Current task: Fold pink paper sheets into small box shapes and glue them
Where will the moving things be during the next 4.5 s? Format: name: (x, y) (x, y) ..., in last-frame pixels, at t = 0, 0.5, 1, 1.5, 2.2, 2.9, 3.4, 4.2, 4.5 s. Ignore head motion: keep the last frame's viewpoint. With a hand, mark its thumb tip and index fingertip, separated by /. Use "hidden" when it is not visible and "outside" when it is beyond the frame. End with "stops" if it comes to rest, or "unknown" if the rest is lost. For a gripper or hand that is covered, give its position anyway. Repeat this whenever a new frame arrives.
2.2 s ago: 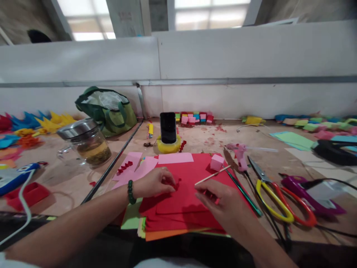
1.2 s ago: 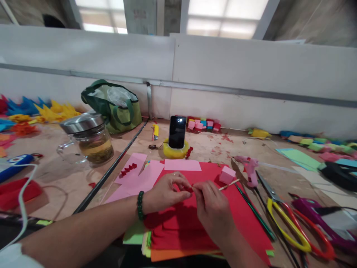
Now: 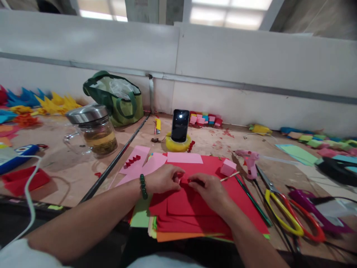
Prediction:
small folded red paper strip: (185, 181) (182, 184) (184, 187) (187, 178) (190, 179) (192, 183) (189, 191) (193, 181) (191, 179)
left hand: (181, 189)/(185, 179) (183, 188)/(186, 176) (185, 177)/(191, 169) (185, 182)/(187, 179) (189, 182)/(191, 181) (191, 185)/(193, 182) (189, 196)/(190, 190) (193, 184)/(194, 178) (195, 179)/(191, 166)
right hand: (190, 182)/(186, 180) (237, 183)/(233, 177) (217, 194)/(212, 189) (187, 184)/(186, 177) (193, 187)/(194, 183) (190, 188)/(194, 182) (192, 188)/(194, 194) (200, 183)/(198, 184) (250, 172)/(250, 179)

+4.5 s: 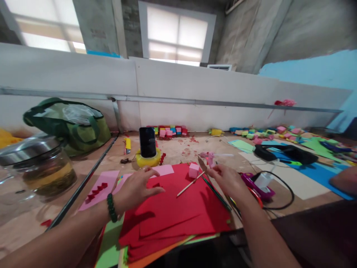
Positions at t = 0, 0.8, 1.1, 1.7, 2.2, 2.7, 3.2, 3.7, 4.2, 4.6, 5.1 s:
pink paper box: (194, 170) (194, 170) (194, 170) (194, 170) (194, 169) (179, 167) (168, 177) (151, 168) stops
pink hot glue gun: (208, 159) (219, 148) (239, 143) (217, 176) (260, 180) (247, 176) (203, 176) (193, 189) (194, 188) (191, 189) (194, 187)
small folded red paper strip: (163, 191) (157, 187) (155, 190) (163, 193) stops
left hand: (164, 189)/(160, 178) (155, 187)/(147, 187) (151, 185)/(152, 187) (158, 179)/(161, 181) (195, 184)/(199, 156) (180, 163)/(185, 165) (166, 173)/(173, 179) (148, 172)/(152, 176) (148, 172)/(152, 174) (147, 171)/(153, 172) (146, 174)/(154, 170)
right hand: (207, 169)/(210, 175) (215, 153)/(217, 154) (224, 149)/(226, 148) (204, 182)/(204, 185) (237, 181)/(233, 179) (222, 179)/(221, 177) (185, 181)/(185, 174) (182, 201)/(185, 204) (184, 198)/(183, 196) (181, 198)/(181, 197) (185, 196)/(189, 211)

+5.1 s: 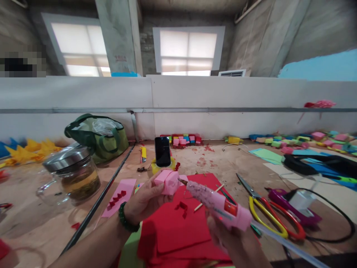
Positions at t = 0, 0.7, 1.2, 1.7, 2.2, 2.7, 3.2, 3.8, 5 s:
pink paper box: (167, 181) (169, 179) (147, 169) (145, 166) (146, 169) (155, 181) (159, 188) (158, 188) (157, 186)
pink hot glue gun: (218, 204) (243, 198) (229, 179) (221, 169) stops
small folded red paper strip: (181, 208) (181, 208) (181, 208) (181, 208) (181, 205) (170, 198) (169, 195) (169, 193) (171, 188)
left hand: (165, 185)/(171, 181) (172, 184)/(173, 174) (151, 168)/(152, 166) (142, 163)/(146, 164) (144, 165)/(146, 167) (154, 182)/(160, 171) (159, 195)/(163, 177) (160, 196)/(163, 177) (156, 195)/(161, 177)
right hand: (206, 212)/(211, 230) (220, 201)/(215, 196) unknown

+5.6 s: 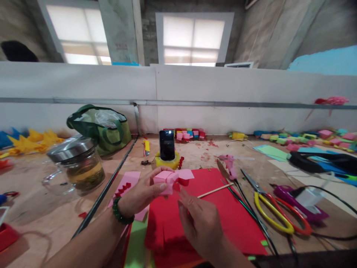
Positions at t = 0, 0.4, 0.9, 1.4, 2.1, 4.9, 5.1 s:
pink paper box: (166, 181) (166, 181) (167, 183) (166, 183) (167, 184) (195, 170) (201, 127)
left hand: (168, 186)/(173, 172) (168, 187)/(173, 174) (170, 188)/(174, 175) (169, 189)/(175, 174) (167, 186)/(174, 176) (171, 187)/(177, 182) (167, 182)/(168, 178)
right hand: (183, 206)/(177, 185) (184, 206)/(176, 187) (184, 210)/(177, 186) (184, 207)/(177, 186) (185, 207)/(178, 187) (204, 168)/(192, 153) (206, 128)/(203, 121)

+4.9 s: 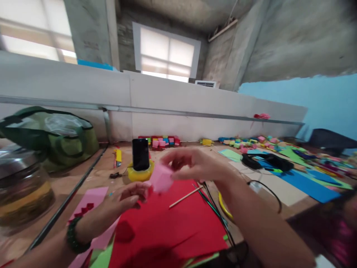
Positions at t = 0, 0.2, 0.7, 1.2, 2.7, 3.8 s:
pink paper box: (161, 179) (172, 135) (173, 139) (170, 142) (165, 142) (165, 142)
left hand: (140, 199)/(148, 192) (137, 193)/(139, 189) (138, 198)/(140, 196) (137, 198)/(140, 198) (135, 168)/(140, 156) (132, 172)/(141, 156)
right hand: (171, 175)/(161, 162) (176, 136)/(174, 129) (170, 137)/(171, 136) (168, 140)/(168, 139) (147, 159)/(139, 156) (142, 156)/(144, 152)

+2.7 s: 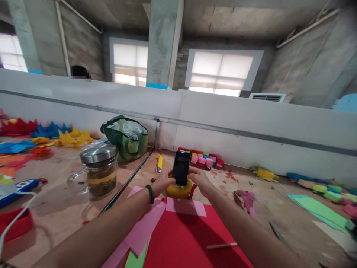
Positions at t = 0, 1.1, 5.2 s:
long pink paper sheet: (145, 227) (145, 227) (141, 214)
left hand: (174, 182)/(180, 171) (171, 185)/(181, 171) (116, 243)/(128, 219)
right hand: (187, 176)/(180, 171) (181, 170)/(184, 167) unknown

